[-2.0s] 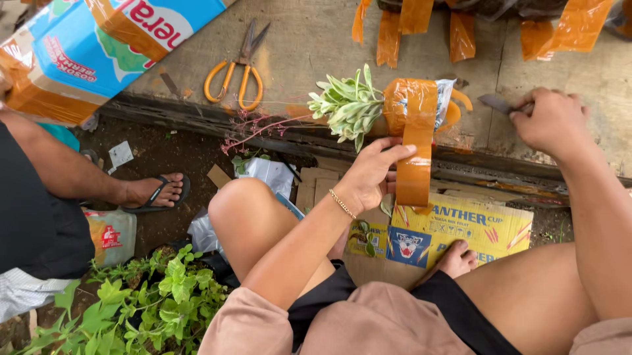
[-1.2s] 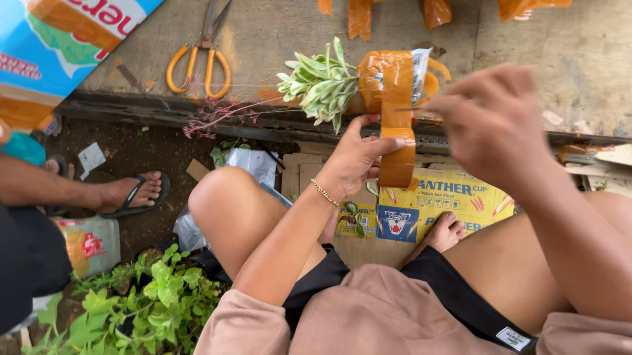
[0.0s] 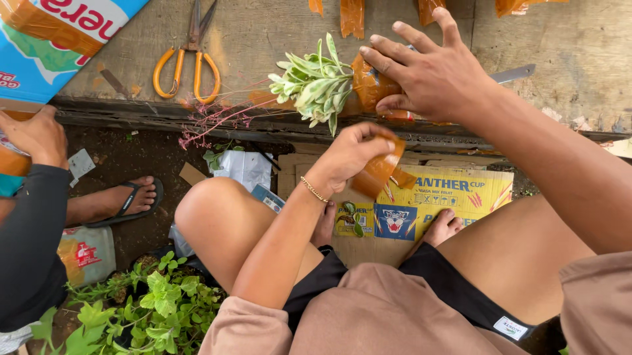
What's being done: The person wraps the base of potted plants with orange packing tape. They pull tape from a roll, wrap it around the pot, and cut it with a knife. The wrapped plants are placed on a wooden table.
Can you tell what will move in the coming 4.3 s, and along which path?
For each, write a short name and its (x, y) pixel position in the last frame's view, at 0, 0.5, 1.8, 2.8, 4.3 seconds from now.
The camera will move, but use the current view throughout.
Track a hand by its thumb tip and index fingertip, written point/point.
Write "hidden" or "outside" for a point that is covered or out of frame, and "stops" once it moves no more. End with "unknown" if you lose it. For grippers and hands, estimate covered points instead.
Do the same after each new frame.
roll of orange packing tape: (376, 166) (354, 210) (402, 169) (400, 92) (184, 129)
tape-wrapped variegated plant with pink flowers: (370, 83) (364, 87) outside outside (313, 74)
left hand: (393, 144)/(397, 138) (371, 197)/(376, 187) (416, 154)/(424, 141) (418, 78)/(415, 62) (155, 126)/(133, 110)
right hand: (382, 110)/(366, 50) (389, 123)/(353, 50) outside outside (339, 84)/(328, 40)

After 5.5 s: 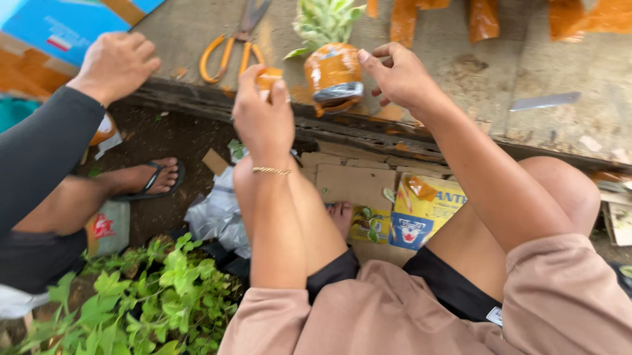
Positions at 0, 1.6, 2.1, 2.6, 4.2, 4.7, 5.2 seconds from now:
roll of orange packing tape: (268, 82) (443, 90) stops
tape-wrapped variegated plant with pink flowers: (332, 67) (374, 59) (374, 59) (341, 62) (261, 71) (270, 68) (382, 53)
left hand: (279, 85)/(261, 67) (465, 118)/(492, 96) (473, 108)/(487, 72) (370, 70)/(296, 32) (287, 81)/(208, 49) (293, 78)/(218, 44) (409, 79)/(334, 6)
right hand: (360, 61)/(373, 59) outside unknown

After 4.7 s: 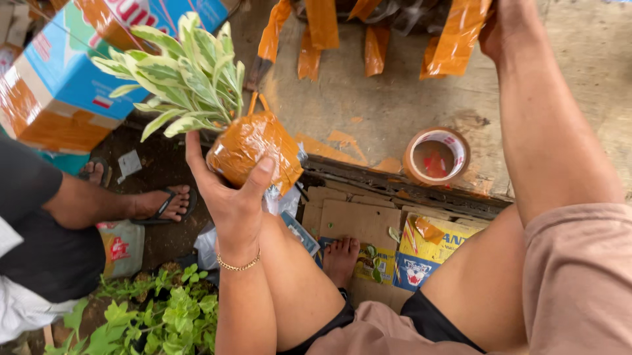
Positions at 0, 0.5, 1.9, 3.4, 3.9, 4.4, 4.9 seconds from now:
tape-wrapped variegated plant with pink flowers: (250, 144) (355, 137) (561, 151) (604, 184) (566, 170) (559, 163) (551, 158)
left hand: (267, 162)/(201, 124) (381, 166)/(305, 98) (547, 152)/(565, 122) (556, 158)/outside (576, 181)/(547, 133) (568, 156)/(558, 145) (562, 152)/(553, 142)

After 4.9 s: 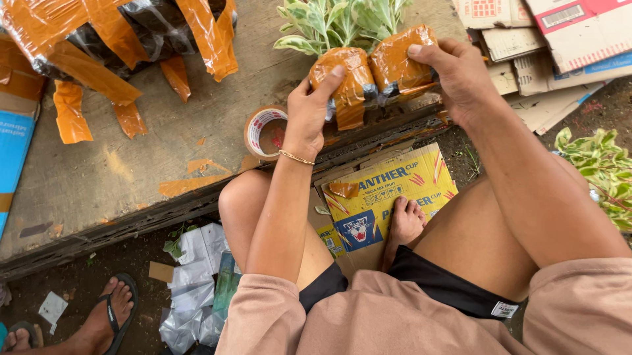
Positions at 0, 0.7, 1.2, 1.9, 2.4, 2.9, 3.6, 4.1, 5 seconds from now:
tape-wrapped variegated plant with pink flowers: (342, 77) (331, 75) (326, 77) (326, 77) (323, 77) (324, 90) (331, 88) (332, 87) (338, 95)
tape-wrapped variegated plant: (403, 59) (390, 72) (387, 74) (413, 58) (375, 70) (384, 75) (391, 81) stops
left hand: (338, 68)/(339, 64) (327, 76)/(327, 73) (341, 82)/(290, 64) (342, 82)/(291, 64) (340, 82)/(290, 65) (337, 107)/(289, 69) (342, 90)/(326, 84) (347, 91)/(302, 75) (345, 101)/(306, 78)
right hand: (414, 50)/(408, 47) (397, 69)/(413, 71) (384, 91)/(412, 63) (412, 71)/(460, 12) (377, 98)/(394, 35) (384, 86)/(399, 67) (390, 83)/(400, 76) (376, 93)/(392, 74) (399, 76)/(416, 41)

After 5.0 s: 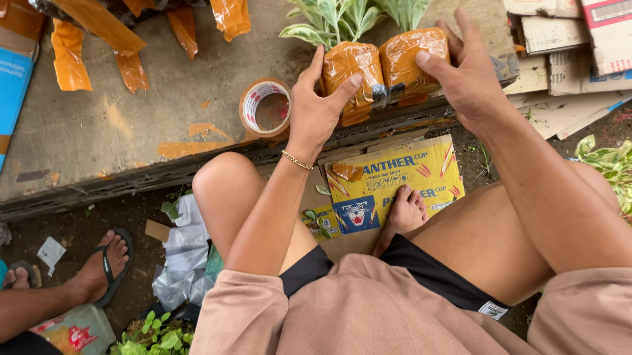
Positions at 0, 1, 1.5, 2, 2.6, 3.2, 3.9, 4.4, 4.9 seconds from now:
roll of orange packing tape: (267, 108) (267, 108) (276, 102) (269, 98) (235, 79) (216, 83) (253, 86) (269, 114) (287, 138)
tape-wrapped variegated plant with pink flowers: (354, 69) (340, 70) stops
left hand: (360, 77)/(321, 47) (313, 67)/(288, 35) (294, 137)/(248, 53) (317, 155)/(211, 61) (267, 129)/(254, 118) (248, 130)/(232, 127) (278, 129)/(257, 119) (272, 124)/(260, 102) (248, 108)/(251, 101)
right hand: (423, 56)/(446, 19) (446, 39)/(472, 5) (404, 65)/(410, 44) (310, 144)/(297, 125) (295, 123)/(283, 92) (284, 100)/(275, 84) (300, 81)/(307, 76) (290, 102)/(294, 99) (278, 130)/(281, 90)

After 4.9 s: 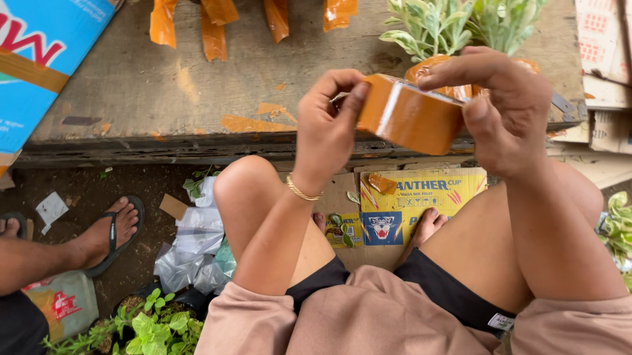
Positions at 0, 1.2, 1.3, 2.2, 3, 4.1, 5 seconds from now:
roll of orange packing tape: (420, 118) hidden hidden (488, 61) (499, 68) stops
left hand: (366, 87)/(369, 82) (391, 74)/(394, 76) (386, 84)/(390, 86) (409, 90)/(384, 102) (414, 91)/(395, 97) (398, 87)/(382, 84) (470, 106)/(429, 33)

